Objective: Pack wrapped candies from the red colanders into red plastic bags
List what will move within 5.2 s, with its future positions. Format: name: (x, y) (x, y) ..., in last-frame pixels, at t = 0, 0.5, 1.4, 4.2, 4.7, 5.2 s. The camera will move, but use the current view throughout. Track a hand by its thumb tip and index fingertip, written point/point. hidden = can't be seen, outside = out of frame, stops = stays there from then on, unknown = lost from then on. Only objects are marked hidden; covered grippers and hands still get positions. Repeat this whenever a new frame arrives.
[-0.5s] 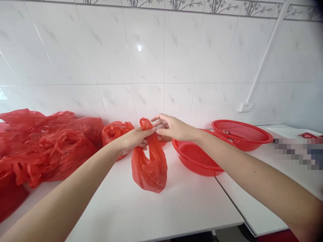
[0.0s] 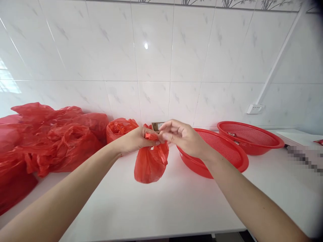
red plastic bag: (151, 160) (153, 159) (139, 142) hidden hidden hidden
red plastic colander: (250, 138) (250, 138) (250, 138) hidden (259, 137) (213, 125)
left hand: (159, 144)/(159, 147) (144, 131)/(154, 126) (119, 132)/(121, 137) (165, 170)/(163, 170) (192, 169)/(184, 163) (206, 171)/(207, 168)
right hand: (164, 136)/(159, 132) (153, 131)/(149, 131) (171, 120)/(173, 125) unknown

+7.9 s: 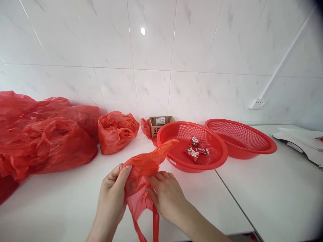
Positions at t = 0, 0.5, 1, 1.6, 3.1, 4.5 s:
red plastic bag: (143, 178) (136, 190) (145, 189) (153, 191) (172, 209) hidden
yellow and red snack packet: (193, 153) (193, 153) (193, 153) (193, 153) (178, 174) (177, 197)
dark red candy packet with white circles: (203, 151) (203, 151) (203, 151) (203, 151) (203, 151) (190, 161)
left hand: (130, 165)/(126, 176) (113, 191)/(103, 185) (114, 183)/(119, 182) (127, 193)/(137, 174) (150, 189)/(147, 176) unknown
right hand: (148, 189)/(144, 182) (178, 189)/(170, 190) (190, 195)/(181, 202) (184, 205)/(166, 186) (181, 169)/(173, 164) (191, 159)/(184, 155)

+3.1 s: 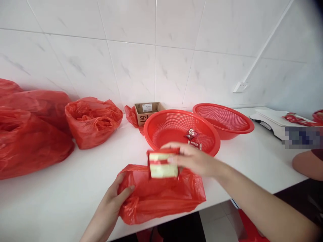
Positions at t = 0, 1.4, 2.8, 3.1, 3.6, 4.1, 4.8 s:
red plastic bag: (160, 196) hidden (162, 192) (153, 195) (155, 194) (160, 194) (158, 194)
yellow and red snack packet: (164, 165) (161, 184) stops
dark red candy packet with white circles: (195, 145) (177, 148) (143, 198) stops
small bunch of dark red wrapped candies: (191, 134) (191, 134) (172, 139) (146, 180) (140, 186) stops
right hand: (168, 157)/(159, 152) (178, 145)/(171, 143) (175, 138)/(172, 135) (156, 184)/(146, 183) (171, 192)/(163, 183) (199, 190)/(196, 183) (189, 193)/(186, 188)

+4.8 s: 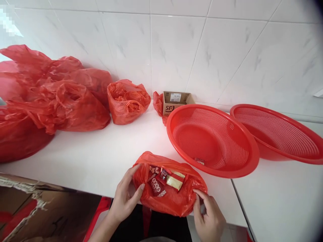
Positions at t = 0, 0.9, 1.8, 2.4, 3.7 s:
red plastic bag: (168, 185) (169, 182) (163, 179) (157, 186) (148, 181)
red plastic colander: (212, 140) (212, 140) (219, 145) (279, 161) (279, 161)
left hand: (141, 184)/(141, 165) (159, 182)/(163, 170) (132, 186)/(132, 172) (125, 184)/(129, 177) (124, 186)/(123, 154)
right hand: (198, 197)/(195, 191) (197, 194)/(194, 188) (223, 176)/(226, 168) (197, 186)/(199, 171) (150, 170)/(150, 161)

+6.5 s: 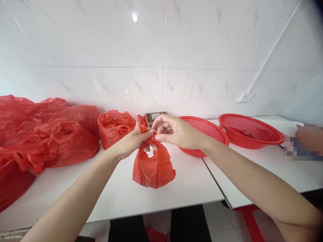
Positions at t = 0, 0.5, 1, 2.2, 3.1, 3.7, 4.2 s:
red plastic bag: (153, 165) (160, 160) (160, 161) (170, 179) (170, 184) (169, 185) (173, 185)
left hand: (156, 131)/(152, 145) (146, 139)/(155, 136) (130, 151)/(131, 157) (162, 170)/(163, 172) (164, 182)/(167, 178) (164, 184)/(167, 176) (166, 182)/(170, 173)
right hand: (157, 138)/(154, 131) (155, 137)/(150, 140) (186, 139)/(190, 146) (182, 167)/(180, 169) (178, 176)/(177, 165) (177, 177)/(175, 167) (168, 163)/(173, 166)

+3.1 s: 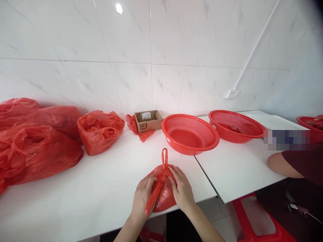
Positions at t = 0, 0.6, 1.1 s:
right hand: (171, 178)/(169, 166) (170, 179)/(168, 168) (160, 166)/(165, 168)

